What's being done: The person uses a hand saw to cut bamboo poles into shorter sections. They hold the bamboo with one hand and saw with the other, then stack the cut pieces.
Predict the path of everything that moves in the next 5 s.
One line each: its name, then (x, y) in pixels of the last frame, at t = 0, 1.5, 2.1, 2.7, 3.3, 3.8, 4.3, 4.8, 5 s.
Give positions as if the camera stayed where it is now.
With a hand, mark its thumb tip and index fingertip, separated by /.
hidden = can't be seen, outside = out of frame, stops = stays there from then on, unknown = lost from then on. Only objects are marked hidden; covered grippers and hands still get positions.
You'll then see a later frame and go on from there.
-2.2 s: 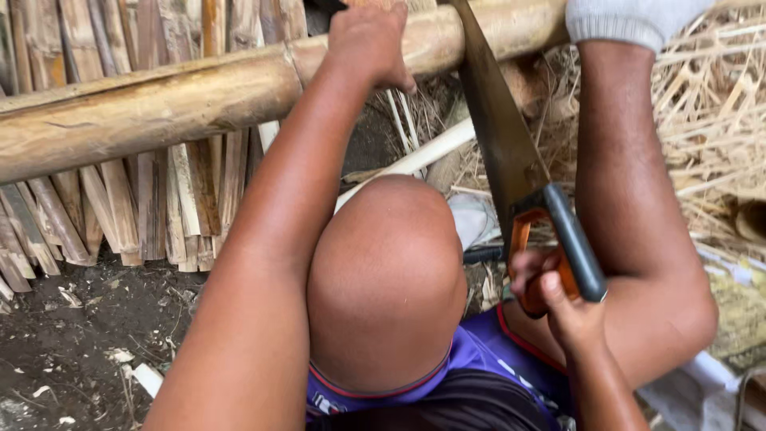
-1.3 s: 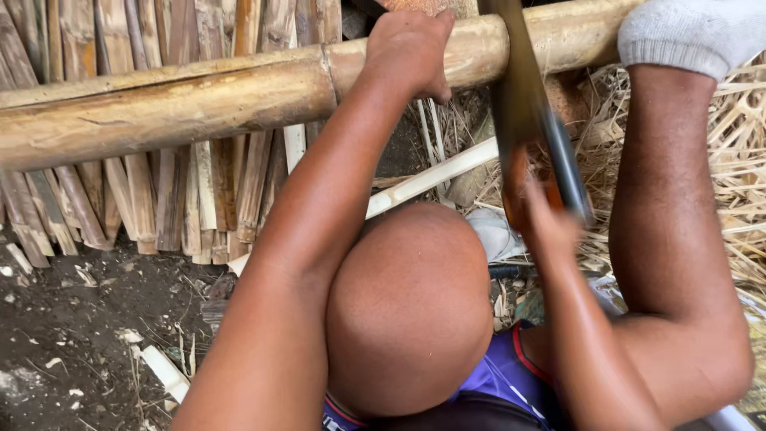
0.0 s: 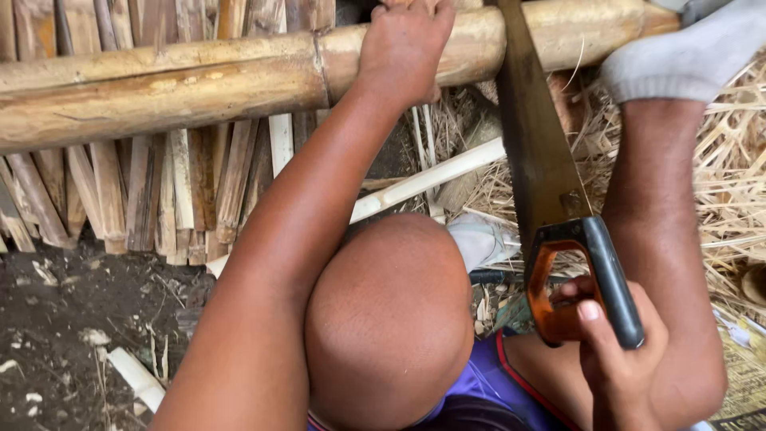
hand saw with black and orange handle: (545, 180) (507, 79) (517, 59) (507, 103) (518, 120) (522, 106) (517, 135) (558, 99) (678, 114)
short cracked tan bamboo section: (233, 81) (234, 65) (234, 48) (231, 35) (233, 3) (264, 34) (252, 26) (289, 50) (297, 32)
left hand: (426, 98)/(439, 6) (424, 87)/(421, 5) (428, 79)/outside (425, 66)/outside (449, 65)/outside (467, 24)/outside (472, 9)/outside (355, 92)/outside (362, 71)/outside
right hand: (587, 310)/(585, 298) (507, 184)/(514, 192) (507, 170)/(508, 177) (502, 203)/(505, 207) (513, 236)/(515, 243) (517, 212)/(518, 222) (511, 245)/(516, 247) (554, 235)/(553, 236) (627, 294)/(619, 286)

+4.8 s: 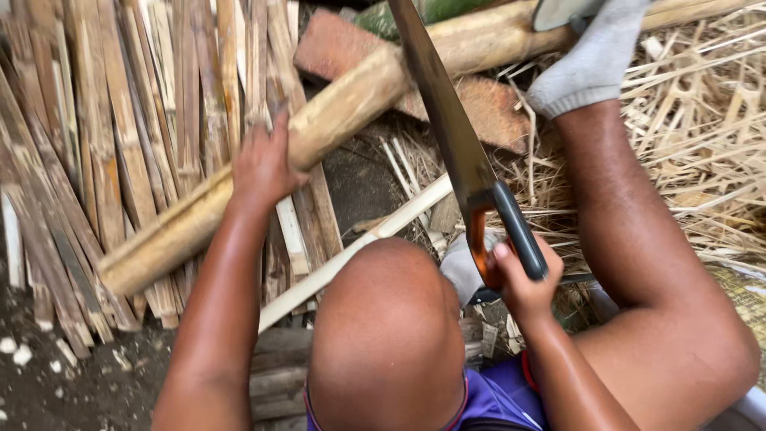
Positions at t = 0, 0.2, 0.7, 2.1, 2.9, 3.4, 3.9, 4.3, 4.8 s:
hand saw with black and orange handle: (457, 141) (535, 126) outside (462, 174) (529, 175) (474, 165) (481, 147) (488, 150) (501, 163)
short cracked tan bamboo section: (257, 171) (259, 158) outside outside stops
long tan bamboo pole: (610, 17) (610, 17) (610, 17) (454, 77) (390, 106) (390, 106) (358, 102) (372, 96) (400, 95)
flat bamboo slat with pale inner side: (353, 254) (353, 254) (353, 254) (353, 254) (297, 212) (256, 92) (254, 94) (263, 88) (259, 97)
left hand: (316, 183)/(285, 102) (315, 167)/(288, 86) outside (165, 199)/(138, 138) (377, 179)/(367, 152) (337, 75)/(354, 49) (392, 90)/(360, 51) (397, 81)/(365, 45) (390, 83)/(360, 59)
right hand: (497, 242)/(501, 244) (564, 272)/(560, 268) (733, 331)/(708, 335) (509, 284)/(514, 287) (550, 321)/(545, 319) (521, 323)/(525, 311) (524, 297)/(526, 277) (510, 300)/(510, 280) (524, 309)/(527, 312)

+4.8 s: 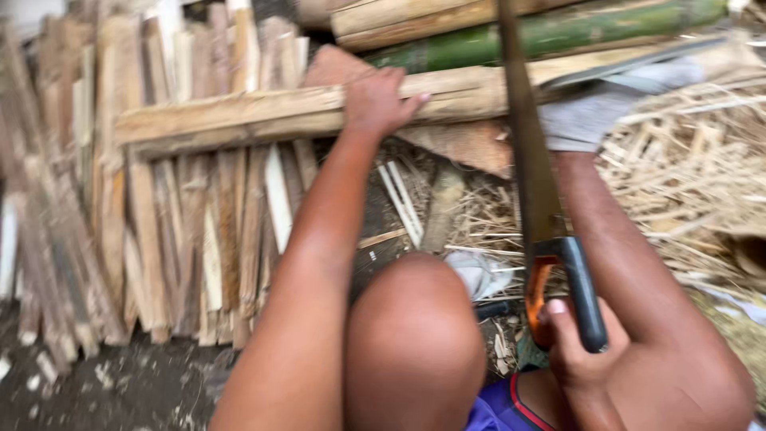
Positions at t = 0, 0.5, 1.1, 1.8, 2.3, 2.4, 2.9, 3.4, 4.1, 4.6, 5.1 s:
hand saw with black and orange handle: (536, 168) (536, 222) (567, 224) (588, 215) (535, 201) (520, 191) (508, 194) (501, 196) (513, 240) (519, 231) (519, 223)
long tan bamboo pole: (455, 98) (471, 104) (478, 107) (458, 99) (448, 144) (446, 140) (426, 141) (433, 150) (416, 148) stops
flat bamboo slat with pale inner side: (311, 102) (331, 101) (313, 111) (342, 201) stops
left hand: (429, 96)/(401, 75) (441, 99)/(410, 79) (426, 110)/(408, 79) (459, 137)/(462, 68) (436, 176)/(433, 120) (438, 180)/(434, 124) (464, 124)/(425, 129) (461, 133)/(424, 136) (462, 133)/(426, 139) (443, 178)/(432, 123) (443, 177)/(430, 118)
right hand: (558, 305)/(561, 309) (557, 330)/(559, 335) (584, 363)/(585, 364) (597, 364)/(595, 367) (572, 328)/(574, 333) (565, 319)/(563, 326) (560, 311)/(552, 322) (549, 313)/(543, 320) (559, 359)/(549, 352) (569, 342)/(559, 339) (563, 325)/(557, 316)

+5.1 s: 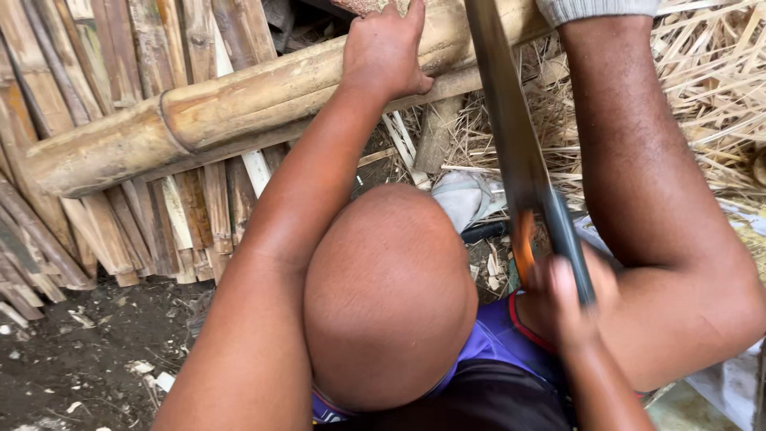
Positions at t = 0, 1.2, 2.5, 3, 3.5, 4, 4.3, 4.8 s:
hand saw with black and orange handle: (521, 150) (521, 196) (489, 43) (527, 77) (636, 80) (480, 87) (414, 63) outside
long tan bamboo pole: (401, 54) (383, 59) (406, 41) (420, 48) (509, 19) (385, 38) (342, 15) outside
left hand: (427, 87)/outside (418, 92)/(404, 32) (424, 92)/(412, 5) (439, 84)/outside (515, 82)/outside (384, 87)/outside (326, 81)/outside (321, 22)/outside
right hand: (561, 270)/(552, 256) (564, 279)/(551, 272) (510, 174)/(514, 180) (503, 201)/(507, 199) (530, 223)/(536, 216) (476, 228)/(488, 187) (445, 209)/(449, 191) (440, 150)/(452, 138)

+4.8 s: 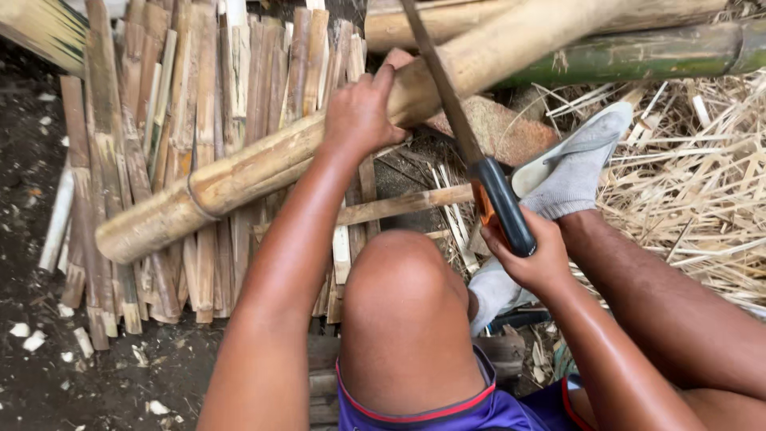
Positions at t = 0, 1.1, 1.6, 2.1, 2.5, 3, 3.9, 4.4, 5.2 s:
hand saw with black and orange handle: (457, 120) (522, 147) (547, 128) (581, 146) (672, 322) (672, 322) (494, 172) (459, 137) (543, 142)
short cracked tan bamboo section: (467, 20) (467, 20) (467, 20) (467, 20) (467, 20) (467, 20) (467, 20) (467, 20) outside
long tan bamboo pole: (395, 98) (489, 122) (508, 131) stops
flat bamboo slat with pale inner side: (377, 210) (377, 210) (377, 210) (377, 210) (377, 210) (377, 210) (269, 237) (126, 147) (185, 134)
left hand: (399, 135)/(387, 72) (397, 159)/(385, 155) outside outside outside (483, 27)/(451, 31) (275, 248)/(268, 225) (167, 147)/(124, 131) outside
right hand: (481, 229)/(492, 220) (497, 246)/(519, 235) (526, 174)/(533, 171) (553, 160)/(563, 153) (705, 83)/(642, 57) (664, 126)/(662, 99) (512, 219)/(522, 218) (515, 218)/(521, 214) (530, 272)/(548, 256)

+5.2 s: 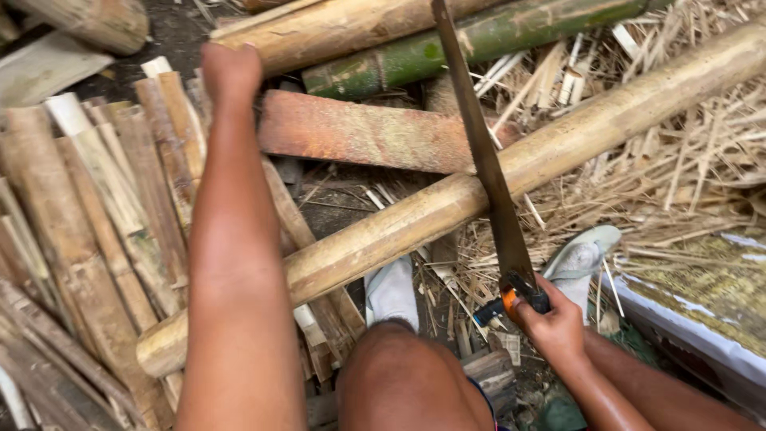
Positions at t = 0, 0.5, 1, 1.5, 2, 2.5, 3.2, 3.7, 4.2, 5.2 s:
hand saw with black and orange handle: (491, 174) (501, 194) (543, 366) (489, 264) outside (561, 364) (547, 324) (534, 308) (543, 340) (522, 307)
short cracked tan bamboo section: (347, 24) (337, 41) (330, 54) hidden hidden hidden hidden hidden hidden hidden
long tan bamboo pole: (473, 192) (473, 192) (435, 163) (408, 161) (409, 188) (414, 170) (406, 178) (402, 177) (397, 175) (412, 176)
left hand: (245, 48)/(212, 46) (371, 131)/(349, 98) (390, 262)/(376, 196) (385, 251)/(373, 191) (398, 275)/(373, 222) (440, 253)/(413, 193) (439, 249)/(419, 189) (434, 245)/(414, 190) (433, 245)/(412, 188) (437, 248)/(417, 193)
right hand: (518, 300)/(530, 273) (522, 316)/(529, 291) (523, 337)/(530, 284) (494, 311)/(498, 281) (589, 377)/(571, 324) (546, 336)/(551, 338) (543, 326)/(553, 332) (558, 365)/(568, 364) (545, 347)/(557, 357) (503, 321)/(503, 317)

